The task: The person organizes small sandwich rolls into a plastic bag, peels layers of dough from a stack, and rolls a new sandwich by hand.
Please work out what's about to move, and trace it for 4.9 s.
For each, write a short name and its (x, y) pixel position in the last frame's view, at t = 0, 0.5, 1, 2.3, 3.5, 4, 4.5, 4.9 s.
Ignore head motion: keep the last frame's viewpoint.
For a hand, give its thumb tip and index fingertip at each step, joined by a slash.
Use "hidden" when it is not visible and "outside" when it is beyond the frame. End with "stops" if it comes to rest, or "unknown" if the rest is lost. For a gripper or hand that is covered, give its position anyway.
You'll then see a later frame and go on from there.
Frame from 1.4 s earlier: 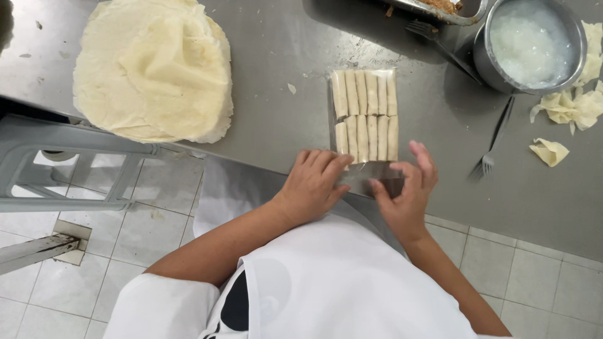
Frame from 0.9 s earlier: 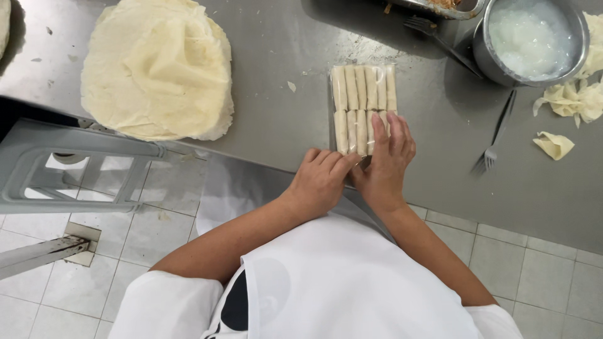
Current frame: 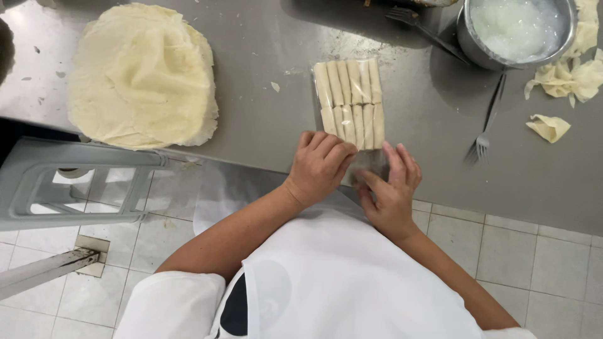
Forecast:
metal fork: (491, 118) (491, 118) (491, 118) (458, 220) (395, 141) (391, 147) (392, 172) (469, 127)
left hand: (355, 155)/(354, 149) (348, 149)/(356, 130) (350, 155)/(358, 130) (369, 149)/(393, 140) (298, 98)/(301, 96) (298, 98)/(300, 99) (285, 91)/(296, 90) (279, 21)/(288, 15)
right hand: (355, 183)/(361, 174) (372, 145)/(370, 148) (375, 143)/(373, 141) (477, 258)/(469, 241) (413, 178)/(411, 177) (401, 189)/(398, 190) (421, 209)/(416, 214) (489, 173)/(489, 153)

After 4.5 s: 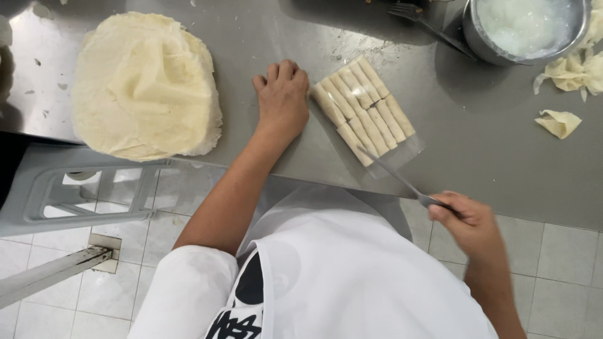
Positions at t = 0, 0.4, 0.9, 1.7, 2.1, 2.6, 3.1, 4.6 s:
clear plastic bag of rolls: (365, 113) (365, 113) (365, 113) (365, 113) (365, 113) (365, 113) (380, 105) (376, 111)
metal fork: (402, 180) (479, 129) (509, 100) stops
pink paper label: hidden hidden hidden outside (282, 14) (348, 159) (451, 113) (374, 105)
left hand: (289, 92)/(300, 91) (281, 21)/(290, 14) outside outside outside (343, 131)/(363, 123) (429, 156)/(433, 107) (360, 98)/(364, 92)
right hand: (430, 210)/(426, 214) (500, 169)/(500, 149) (488, 164)/(519, 149) (501, 165)/(523, 153) (499, 119)/(500, 107) (355, 132)/(353, 129) (419, 121)/(420, 125) (441, 120)/(386, 99)

